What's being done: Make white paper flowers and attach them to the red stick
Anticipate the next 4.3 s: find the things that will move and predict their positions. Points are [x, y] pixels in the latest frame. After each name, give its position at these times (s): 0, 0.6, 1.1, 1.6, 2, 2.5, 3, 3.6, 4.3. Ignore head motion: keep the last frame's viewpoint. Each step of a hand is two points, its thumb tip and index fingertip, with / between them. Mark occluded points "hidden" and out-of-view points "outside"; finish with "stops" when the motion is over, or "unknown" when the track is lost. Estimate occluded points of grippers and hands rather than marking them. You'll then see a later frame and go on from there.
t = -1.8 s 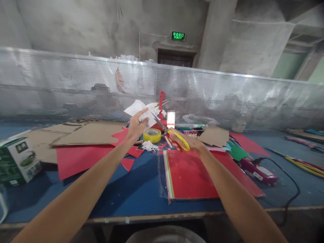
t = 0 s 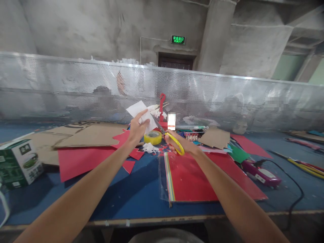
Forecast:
scissors with yellow and red handles: [168, 136] [169, 136] [169, 136] [168, 136] [171, 133] [179, 136] [182, 137] [180, 137] [179, 139]
white paper sheet: [142, 115] [145, 117] [145, 116] [146, 117] [151, 121] [152, 127] [157, 133] [158, 137] [157, 140]
left hand: [149, 120]/[148, 111] [153, 121]/[151, 110] [152, 121]/[150, 110] [153, 121]/[151, 112] [152, 118]/[147, 108] [149, 119]/[147, 112] [153, 124]/[149, 117] [155, 130]/[158, 126] [158, 133]/[161, 128]
right hand: [165, 137]/[164, 139] [167, 133]/[162, 137] [165, 134]/[167, 141] [166, 133]/[165, 143] [169, 131]/[167, 138] [179, 135]/[175, 140] [180, 137]/[177, 140] [180, 141]/[177, 141] [178, 144]/[175, 142]

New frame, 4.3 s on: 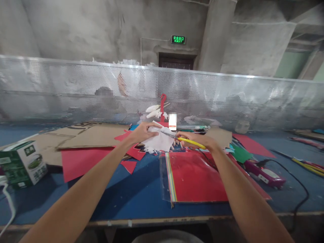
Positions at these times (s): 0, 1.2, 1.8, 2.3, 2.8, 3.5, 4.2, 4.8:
scissors with yellow and red handles: [180, 139] [181, 139] [181, 140] [195, 134] [203, 150] [200, 157] stops
white paper sheet: [158, 140] [159, 141] [158, 143] [159, 143] [156, 157] [159, 164] [152, 160] [147, 160]
narrow white paper strip: hidden hidden hidden [161, 128] [170, 133] [169, 151] [168, 147] [174, 146]
left hand: [159, 134]/[162, 129] [156, 133]/[161, 130] [158, 136]/[162, 131] [157, 133]/[162, 128] [159, 137]/[166, 128] [164, 145]/[174, 138] [161, 142]/[168, 132] [159, 139]/[156, 142]
right hand: [179, 145]/[176, 142] [180, 145]/[177, 142] [181, 145]/[177, 142] [190, 137]/[190, 135] [198, 151]/[199, 149] [166, 144]/[163, 140] [165, 145]/[166, 146] [165, 141]/[166, 144]

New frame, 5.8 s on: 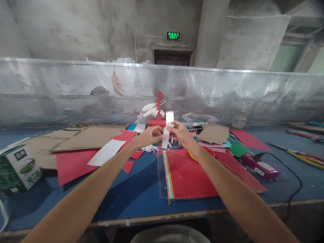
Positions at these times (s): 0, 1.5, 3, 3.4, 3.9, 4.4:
right hand: [167, 127]/[170, 127] [165, 132]/[166, 129] [165, 133]/[166, 132] [164, 134]/[165, 134] stops

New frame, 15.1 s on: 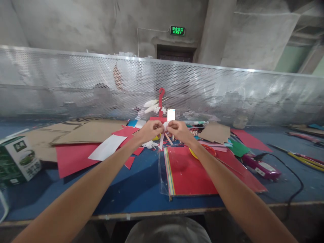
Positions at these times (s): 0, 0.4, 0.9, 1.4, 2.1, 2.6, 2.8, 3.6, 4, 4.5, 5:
left hand: [164, 130]/[163, 132] [163, 130]/[163, 132] [162, 131]/[163, 133] [162, 131]/[163, 133] [163, 129]/[163, 131] [167, 129]/[164, 129] [167, 129]/[164, 130] [164, 131]/[164, 131] [163, 129]/[162, 129] [160, 130]/[159, 130] [145, 126]/[145, 126]
right hand: [167, 128]/[167, 130] [167, 128]/[168, 130] [167, 128]/[168, 130] [167, 128]/[167, 130] [168, 129]/[167, 131] [167, 128]/[166, 130] [167, 129]/[167, 131] [165, 130]/[167, 132] [166, 131]/[168, 130] [167, 131]/[167, 130] [178, 128]/[177, 127]

